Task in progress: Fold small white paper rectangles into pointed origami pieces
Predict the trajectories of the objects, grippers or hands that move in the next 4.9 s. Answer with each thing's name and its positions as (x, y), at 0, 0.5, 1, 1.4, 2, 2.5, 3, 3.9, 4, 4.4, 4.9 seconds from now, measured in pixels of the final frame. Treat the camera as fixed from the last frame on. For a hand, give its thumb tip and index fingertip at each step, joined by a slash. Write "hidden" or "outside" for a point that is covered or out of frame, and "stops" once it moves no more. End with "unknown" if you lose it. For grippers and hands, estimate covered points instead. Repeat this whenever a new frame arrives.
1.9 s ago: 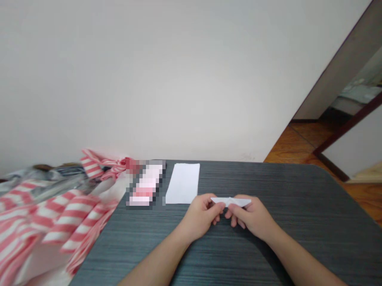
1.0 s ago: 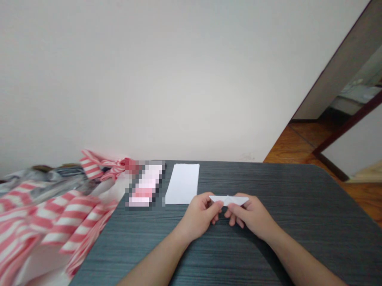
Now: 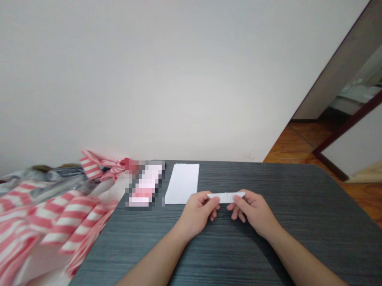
left hand: (222, 198)/(219, 208) (220, 195)/(218, 202) (220, 197)/(221, 200) (220, 201)/(223, 204) (221, 203)/(225, 209) (221, 203)/(226, 206) (221, 203)/(227, 206) (220, 204)/(222, 207) (220, 204)/(222, 207) stops
right hand: (233, 194)/(232, 205) (235, 193)/(232, 205) (234, 196)/(230, 204) (233, 196)/(231, 206) (231, 204)/(226, 204) (229, 207)/(227, 209) (230, 205)/(228, 211) stops

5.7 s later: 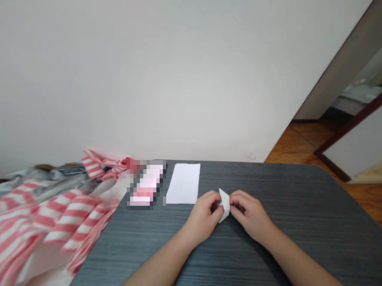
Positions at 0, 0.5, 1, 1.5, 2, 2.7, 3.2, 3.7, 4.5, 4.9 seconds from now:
white origami paper boat: (225, 204) (224, 205) (225, 204) (226, 203) (225, 203) (225, 202) (230, 206) (229, 199) (225, 200) (235, 182)
left hand: (220, 208)/(225, 210) (224, 208)/(228, 207) (222, 206)/(228, 207) (221, 206)/(225, 207) (220, 206)/(227, 206) (220, 205)/(226, 206) (227, 210)/(232, 212) (220, 197)/(220, 191) (217, 195)/(219, 195) (221, 192)/(222, 190)
right hand: (232, 207)/(228, 211) (232, 207)/(228, 211) (232, 206)/(228, 207) (231, 206)/(230, 211) (231, 205)/(229, 208) (230, 204)/(229, 208) (235, 200)/(229, 197) (243, 194)/(239, 193) (238, 199)/(234, 198) (254, 185)/(251, 184)

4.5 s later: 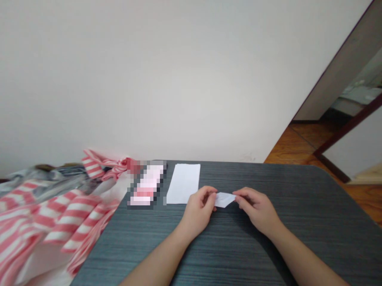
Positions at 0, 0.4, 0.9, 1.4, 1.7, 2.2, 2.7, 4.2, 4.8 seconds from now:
white origami paper boat: (224, 199) (235, 181) (291, 177) (296, 179) stops
white rectangular paper sheet: (184, 184) (184, 184) (184, 184) (184, 184) (184, 184) (184, 184) (183, 181) (214, 205) (222, 201)
left hand: (217, 194)/(219, 194) (221, 191)/(221, 189) (206, 209)/(209, 209) (217, 207)/(218, 207) (215, 208)/(218, 206) (181, 195)/(182, 186) (191, 189)/(188, 183) (209, 185)/(224, 188) (215, 191)/(217, 195)
right hand: (237, 198)/(233, 197) (253, 184)/(250, 184) (302, 185)/(299, 188) (306, 190)/(306, 194) (317, 188)/(311, 196) (227, 197)/(224, 194) (233, 189)/(231, 183) (229, 195)/(231, 185) (232, 194)/(227, 192)

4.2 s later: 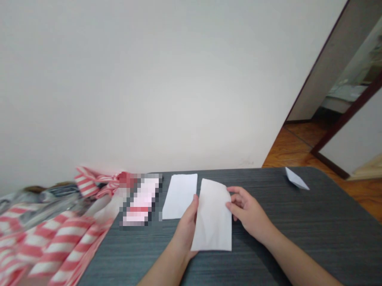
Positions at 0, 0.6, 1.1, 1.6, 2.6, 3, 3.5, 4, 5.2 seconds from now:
white rectangular paper sheet: (213, 216) (221, 211) (223, 214) (225, 210) (227, 202) (226, 201) (225, 201) (224, 200) (232, 210)
left hand: (202, 195)/(219, 197) (209, 202)/(212, 206) (200, 197)/(205, 193) (209, 204)/(205, 194) (210, 201)/(207, 199) (212, 203)/(212, 214) (210, 203)/(211, 214) (209, 202)/(211, 211) (215, 206)/(216, 220)
right hand: (225, 204)/(226, 193) (227, 203)/(223, 202) (235, 203)/(226, 203) unknown

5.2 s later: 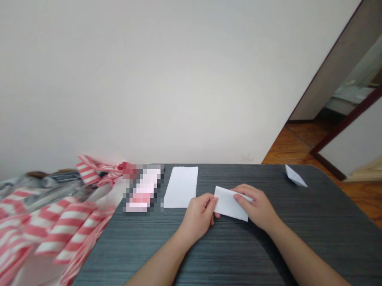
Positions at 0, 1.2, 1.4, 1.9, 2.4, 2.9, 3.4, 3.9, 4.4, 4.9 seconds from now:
white rectangular paper sheet: (231, 203) (240, 224) (241, 228) (239, 223) (237, 218) (235, 216) (234, 213) (234, 213) (228, 223) (226, 217)
left hand: (219, 198)/(219, 211) (225, 210)/(223, 225) (225, 211)/(224, 226) (224, 208)/(220, 223) (222, 205)/(220, 218) (222, 205)/(220, 215) (221, 204)/(218, 214) (219, 201)/(222, 209) (219, 201)/(219, 214) (216, 198)/(217, 209)
right hand: (236, 195)/(231, 194) (232, 201)/(233, 211) (232, 201)/(231, 210) (235, 201)/(235, 209) (236, 201)/(236, 210) (236, 201)/(237, 209) (237, 199)/(239, 209) (237, 200)/(239, 210) (232, 208)/(235, 218) (235, 203)/(239, 215)

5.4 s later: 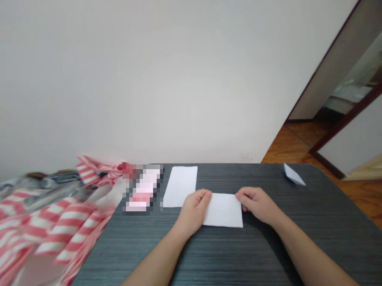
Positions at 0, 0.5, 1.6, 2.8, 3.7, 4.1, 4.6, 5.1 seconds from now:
white rectangular paper sheet: (224, 210) (231, 215) (229, 213) (229, 218) (224, 201) (225, 202) (225, 201) (227, 197)
left hand: (213, 193)/(214, 204) (220, 202)/(223, 211) (221, 203)/(220, 215) (222, 204)/(223, 212) (214, 191)/(214, 190) (216, 192)/(214, 189) (216, 194)/(216, 189) (218, 195)/(218, 202)
right hand: (236, 196)/(240, 207) (235, 194)/(237, 201) (233, 193)/(236, 204) (231, 194)/(233, 202) (234, 197)/(229, 192) (236, 197)/(227, 200) (231, 199)/(226, 195) (234, 196)/(229, 189)

